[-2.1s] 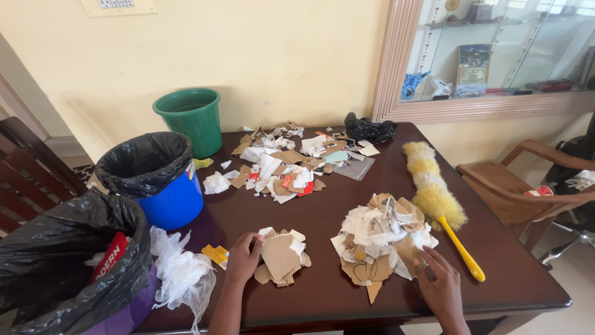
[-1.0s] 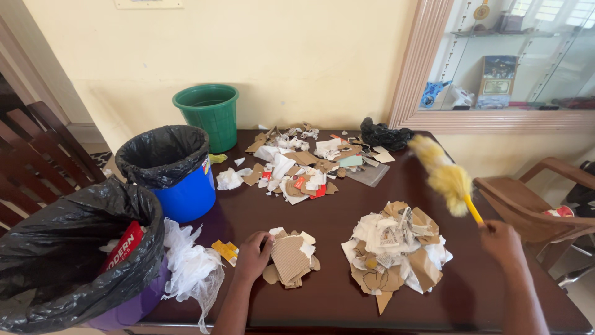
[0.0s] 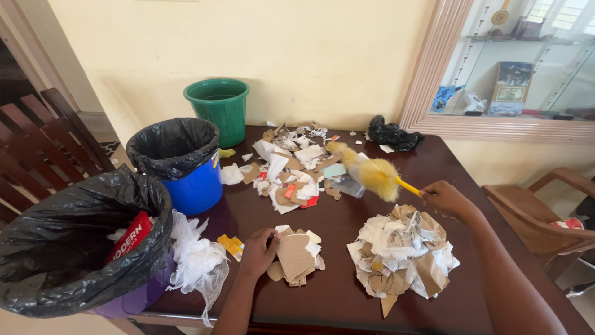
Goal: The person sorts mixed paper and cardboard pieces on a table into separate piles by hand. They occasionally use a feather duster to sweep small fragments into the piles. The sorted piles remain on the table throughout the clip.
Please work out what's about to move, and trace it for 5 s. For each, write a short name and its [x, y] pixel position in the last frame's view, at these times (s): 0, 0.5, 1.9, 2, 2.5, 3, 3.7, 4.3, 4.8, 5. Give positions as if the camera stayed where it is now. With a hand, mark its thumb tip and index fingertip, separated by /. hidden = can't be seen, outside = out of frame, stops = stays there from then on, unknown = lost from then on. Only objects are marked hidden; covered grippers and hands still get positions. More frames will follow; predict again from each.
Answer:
yellow feather duster: [374, 172] [370, 168] [382, 170] [399, 163] [459, 198] [455, 219] [458, 224] stops
heap of mixed paper and cardboard scraps: [294, 167] [280, 172] stops
crumpled white paper scrap: hidden [282, 203] [282, 203] [282, 203] [282, 203] [282, 203] [282, 203] [282, 203] [285, 200] [294, 198]
right hand: [422, 194]/[421, 201] [425, 191]/[424, 195] [442, 195]/[441, 197] [457, 193]/[457, 198] [511, 244]/[517, 234] [500, 265]/[508, 256] [301, 226]/[295, 211] [273, 227]/[272, 216] [283, 216]/[287, 213] [294, 210]/[292, 201]

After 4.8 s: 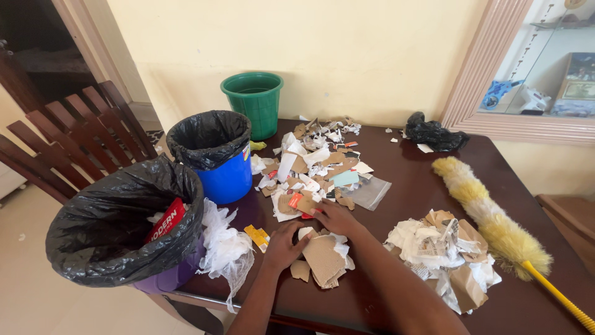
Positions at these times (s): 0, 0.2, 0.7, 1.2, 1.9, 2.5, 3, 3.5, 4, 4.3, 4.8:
crumpled white paper scrap: [318, 197] [327, 196] [347, 217] [331, 213] [327, 213] [414, 233] stops
torn brown cardboard piece: [303, 203] [303, 203] [303, 203] [303, 203] [303, 203] [303, 203] [303, 203] [303, 203] [323, 203] [325, 201] [320, 188]
left hand: [309, 236]/[301, 224] [309, 234]/[302, 223] [313, 234]/[306, 220] [320, 242]/[320, 230] [313, 231]/[311, 218] [314, 231]/[312, 221] [315, 232]/[312, 223] [301, 221]/[299, 214] [312, 213]/[311, 191] [313, 215]/[316, 194] [312, 190]/[311, 180]
right hand: [315, 212]/[318, 209] [326, 207]/[325, 198] [352, 214]/[353, 206] [341, 213]/[340, 208] [339, 210]/[337, 209] [418, 225]/[420, 220] [417, 255]/[421, 250] [404, 269]/[409, 254] [388, 282]/[392, 268] stops

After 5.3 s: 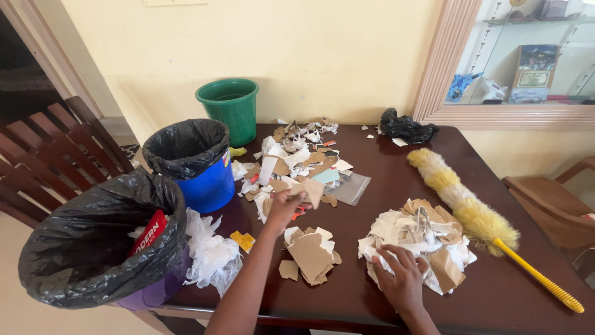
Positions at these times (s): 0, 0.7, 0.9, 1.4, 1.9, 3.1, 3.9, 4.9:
torn brown cardboard piece: [310, 192] [394, 248] [394, 251] [390, 255] stops
cardboard piece with orange-red label: [284, 206] [284, 206] [284, 206] [282, 206] [284, 206] [282, 208] [303, 233] [305, 249]
left hand: [303, 193]/[305, 195] [332, 225]/[331, 222] [300, 211]/[298, 209] [268, 206]/[263, 200] [285, 212]/[271, 196] [282, 201]/[276, 199] [304, 226]/[295, 220] [295, 224]/[296, 220]
right hand: [374, 258]/[379, 251] [396, 256]/[402, 239] [406, 259]/[412, 244] [397, 262]/[405, 250] [396, 264]/[403, 252] [390, 262]/[394, 253] [319, 248]/[319, 240] [319, 267]/[318, 259]

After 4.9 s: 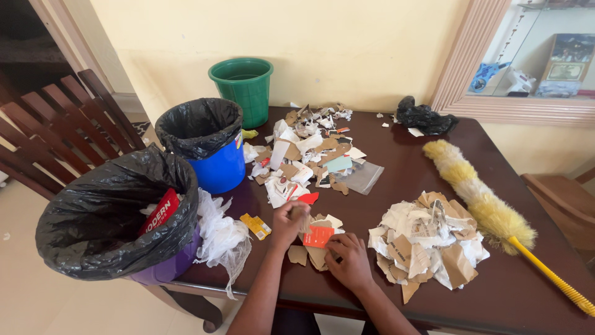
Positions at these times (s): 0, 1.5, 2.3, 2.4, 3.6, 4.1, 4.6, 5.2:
small red and white card scrap: [308, 198] [308, 198] [287, 202] [286, 201] [319, 229] [322, 235] stops
left hand: [306, 210]/[308, 206] [291, 209]/[303, 205] [290, 203]/[292, 199] [290, 201]/[291, 197] [317, 229]/[319, 224] [290, 214]/[291, 206] [280, 197]/[282, 193] [306, 207]/[300, 201]
right hand: [329, 254]/[328, 246] [329, 244]/[332, 234] [328, 245]/[331, 235] [328, 245]/[331, 235] [327, 244]/[331, 232] [328, 245]/[330, 238] stops

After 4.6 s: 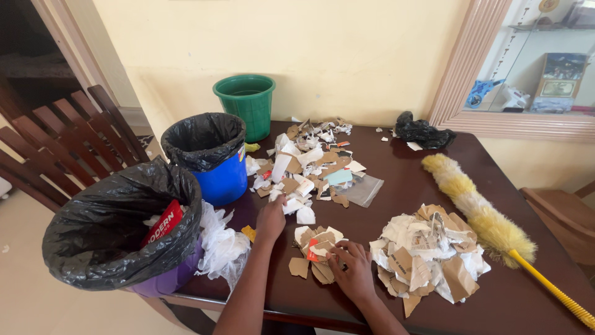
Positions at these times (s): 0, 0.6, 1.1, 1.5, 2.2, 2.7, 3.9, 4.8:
white paper sheet: [286, 204] [289, 201] [298, 192] [279, 191] [279, 205] [295, 217] [288, 211] [292, 212]
small white paper scrap: [306, 216] [308, 211] hidden hidden hidden [300, 209] [386, 204] [442, 234]
left hand: [281, 209]/[283, 205] [307, 219]/[301, 213] [290, 187]/[287, 181] [274, 184]/[271, 179] [270, 203]/[270, 197] [288, 213]/[293, 207] [275, 206]/[279, 202] [287, 212]/[282, 200]
right hand: [328, 256]/[331, 251] [329, 256]/[331, 251] [328, 257]/[331, 252] [329, 256]/[332, 252] [328, 250]/[331, 243] [304, 232]/[300, 214] [393, 213]/[394, 206] [428, 233]/[436, 221]

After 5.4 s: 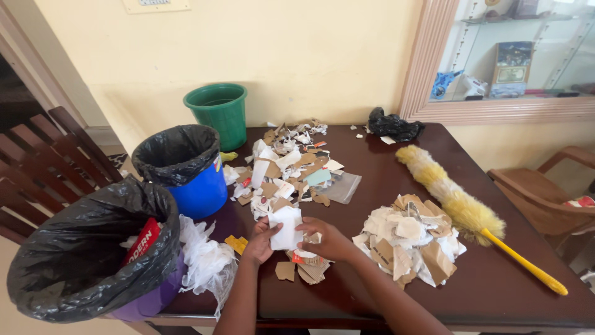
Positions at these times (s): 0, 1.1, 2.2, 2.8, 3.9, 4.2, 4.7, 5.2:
white paper sheet: [285, 228] [393, 228] stops
left hand: [281, 226]/[282, 218] [266, 216]/[267, 212] [297, 233]/[291, 224] [281, 222]/[273, 209] [294, 230]/[289, 226] [302, 233]/[290, 222] [301, 232]/[293, 224] [299, 230]/[283, 213]
right hand: [300, 247]/[298, 230] [402, 235]/[402, 223] [387, 239]/[396, 225] [367, 237]/[371, 226] [314, 252]/[314, 244] [315, 250]/[317, 247] stops

